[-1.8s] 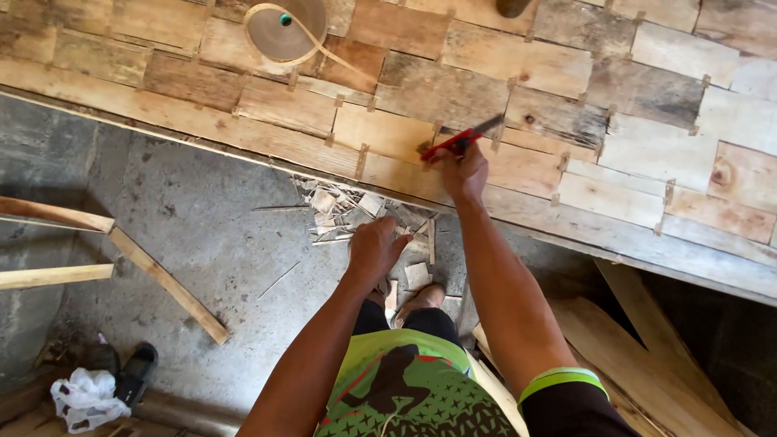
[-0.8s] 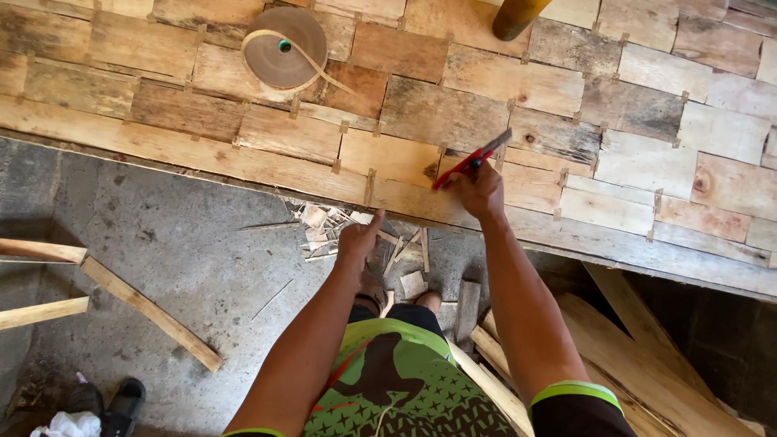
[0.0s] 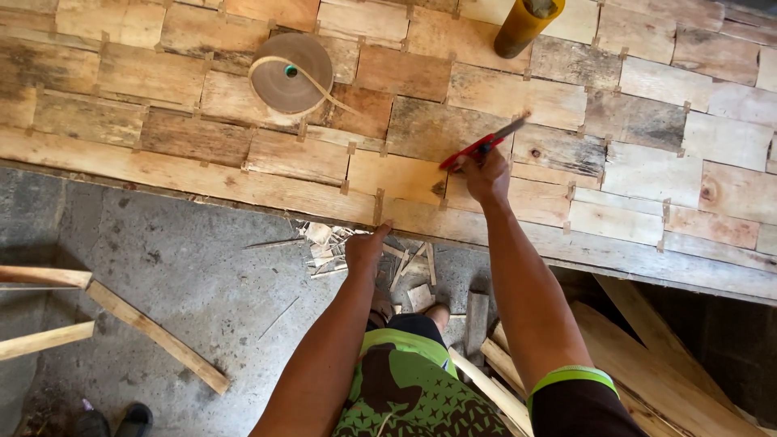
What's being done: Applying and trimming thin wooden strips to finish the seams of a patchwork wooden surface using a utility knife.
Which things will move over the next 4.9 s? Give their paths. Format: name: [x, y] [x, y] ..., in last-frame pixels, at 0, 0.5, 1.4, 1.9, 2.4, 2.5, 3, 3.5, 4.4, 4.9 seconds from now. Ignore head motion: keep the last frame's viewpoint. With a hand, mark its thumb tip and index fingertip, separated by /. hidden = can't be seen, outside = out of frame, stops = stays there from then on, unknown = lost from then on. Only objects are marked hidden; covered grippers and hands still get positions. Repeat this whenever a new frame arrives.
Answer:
red utility knife: [483, 144] [497, 143] [430, 161] [434, 146] [425, 127] [418, 127] [405, 126] [400, 151] [496, 150] [509, 144]
left hand: [391, 221]/[381, 239] [389, 225]/[380, 238] [388, 222]/[376, 230] [367, 212]/[353, 232] [372, 214]/[355, 239] [373, 217]/[345, 233] [375, 214]/[353, 228] [372, 211]/[352, 225] [371, 244]/[376, 237] [542, 156]/[553, 140]
right hand: [466, 152]/[475, 154] [472, 152]/[480, 153] [407, 181]/[412, 180] [409, 160]/[413, 160] [409, 138]/[420, 137] [397, 142]/[407, 140] [382, 139]/[396, 139] [380, 170]/[388, 166] [500, 150]/[506, 157] [626, 169]/[590, 164]

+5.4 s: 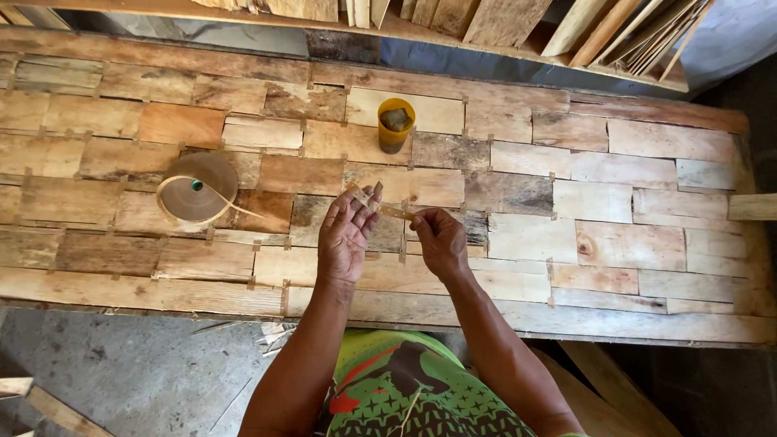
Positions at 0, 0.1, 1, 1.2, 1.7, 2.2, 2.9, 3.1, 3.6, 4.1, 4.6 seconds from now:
short strip of brown perforated tape: [384, 208] [385, 200] [364, 107] [344, 89] [377, 114] [367, 114] [394, 70] [370, 80] [383, 124] [399, 110] [392, 127]
left hand: [344, 202]/[358, 187] [346, 193]/[359, 178] [343, 146]/[339, 111] [338, 148]/[314, 118] [381, 136]/[360, 125] [391, 114]/[371, 130] [384, 121]/[369, 137] [361, 132]/[368, 133] [389, 117]/[364, 132] [348, 104]/[341, 109] [388, 136]/[388, 136]
right hand: [415, 218]/[412, 220] [418, 209]/[417, 212] [407, 104]/[410, 106] [377, 83]/[380, 86] [398, 113]/[398, 116] [395, 123]/[400, 132] [413, 78]/[414, 81] [404, 95]/[402, 100] [399, 127]/[403, 132] [421, 106]/[423, 110] [401, 113]/[404, 111]

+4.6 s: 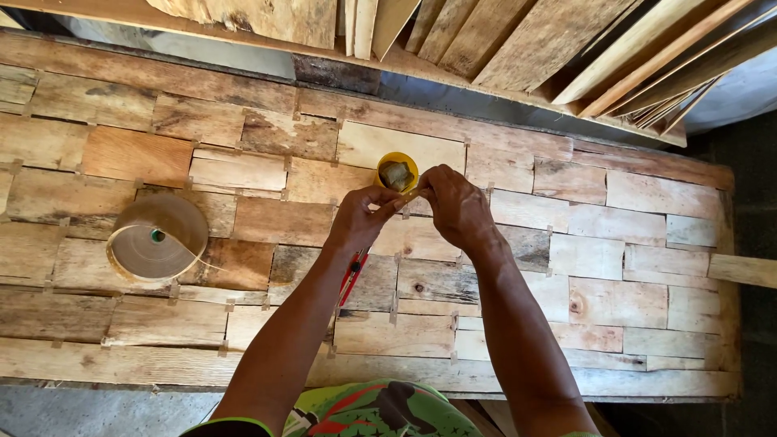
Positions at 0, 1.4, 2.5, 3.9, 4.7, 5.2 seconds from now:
short strip of brown perforated tape: [408, 197] [396, 180] [388, 176] [481, 296] [534, 321] [581, 327]
left hand: [400, 204]/[400, 200] [389, 192]/[391, 196] [385, 185]/[385, 196] [481, 308]/[471, 313] [521, 318]/[502, 302] [576, 331]/[577, 321]
right hand: [421, 188]/[425, 185] [445, 174]/[438, 128] [427, 196]/[393, 160] [490, 294]/[490, 273] [559, 332]/[565, 327] [591, 335]/[594, 327]

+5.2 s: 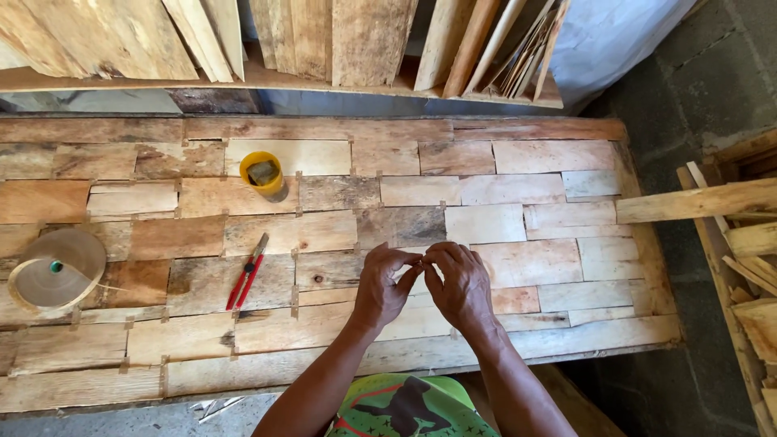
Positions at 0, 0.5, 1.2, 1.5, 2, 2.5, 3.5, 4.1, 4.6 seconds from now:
red utility knife: [249, 272] [249, 272] [249, 272] [249, 272] [235, 264] [319, 222] [473, 145] [457, 138] [452, 136]
short strip of brown perforated tape: [420, 262] [466, 205] [403, 236] [355, 278] hidden hidden [440, 153] [441, 143] hidden
left hand: [421, 268]/[419, 258] [464, 212]/[462, 212] [397, 236]/[398, 237] [351, 279]/[352, 279] [302, 333]/[303, 332] [345, 258]/[344, 253] [441, 155]/[437, 158] [438, 145]/[436, 147] [435, 148]/[433, 149]
right hand: [428, 268]/[427, 259] [475, 206]/[472, 193] [436, 181]/[433, 167] [329, 234]/[319, 233] [235, 298]/[218, 295] [283, 249]/[283, 241] [473, 173]/[476, 146] [457, 165]/[460, 140] [451, 170]/[454, 138]

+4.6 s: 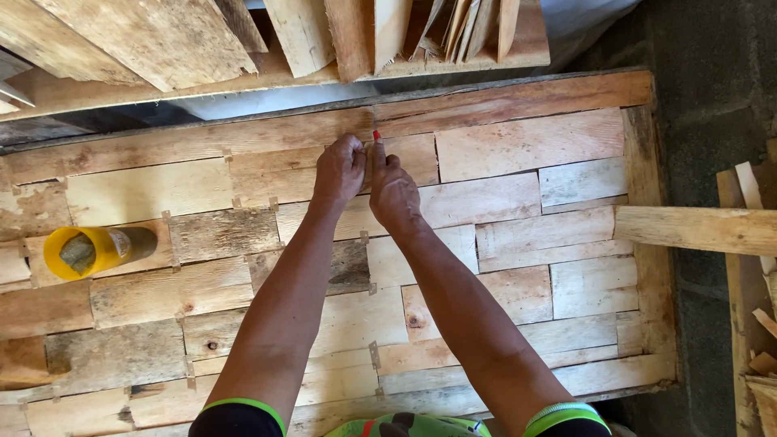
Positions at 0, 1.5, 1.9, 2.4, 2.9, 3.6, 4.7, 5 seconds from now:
red utility knife: [376, 138] [384, 142] [381, 141] [379, 142] [384, 143] [391, 144] [373, 136] [398, 151]
left hand: [361, 150]/[359, 151] [364, 160]/[360, 157] [361, 159]/[360, 156] [364, 158]/[361, 155] [366, 164]/[361, 153] [360, 165]/[363, 153] [372, 164]/[365, 150] [364, 163]/[362, 149]
right hand: [383, 182]/[386, 135] [392, 162]/[395, 130] [398, 174]/[394, 136] [397, 174]/[389, 136] [401, 169]/[391, 136] [408, 165]/[403, 134] [383, 179]/[386, 135] [409, 181]/[401, 143]

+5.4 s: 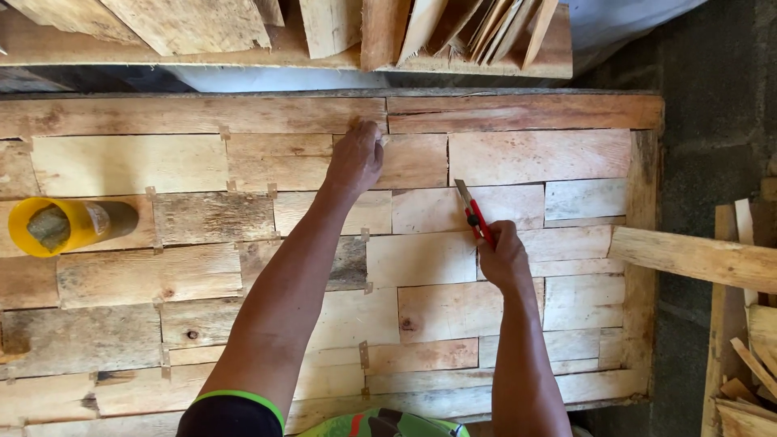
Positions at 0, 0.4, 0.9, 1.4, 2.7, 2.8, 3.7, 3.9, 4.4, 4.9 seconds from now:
left hand: [377, 140]/[374, 138] [372, 142]/[370, 136] [367, 129]/[363, 130] [372, 130]/[371, 132] [381, 141]/[377, 143] [377, 140]/[375, 140] [371, 140]/[356, 131] [369, 145]/[360, 136] [379, 150]/[359, 135] [379, 146]/[360, 137]
right hand: [483, 240]/[490, 227] [421, 160]/[416, 146] [397, 129]/[386, 115] [385, 120]/[384, 118] [386, 104]/[388, 106] [384, 105]/[387, 107] [376, 111]/[388, 105] [375, 111]/[388, 106] [385, 118]/[395, 102] [378, 107]/[391, 104]

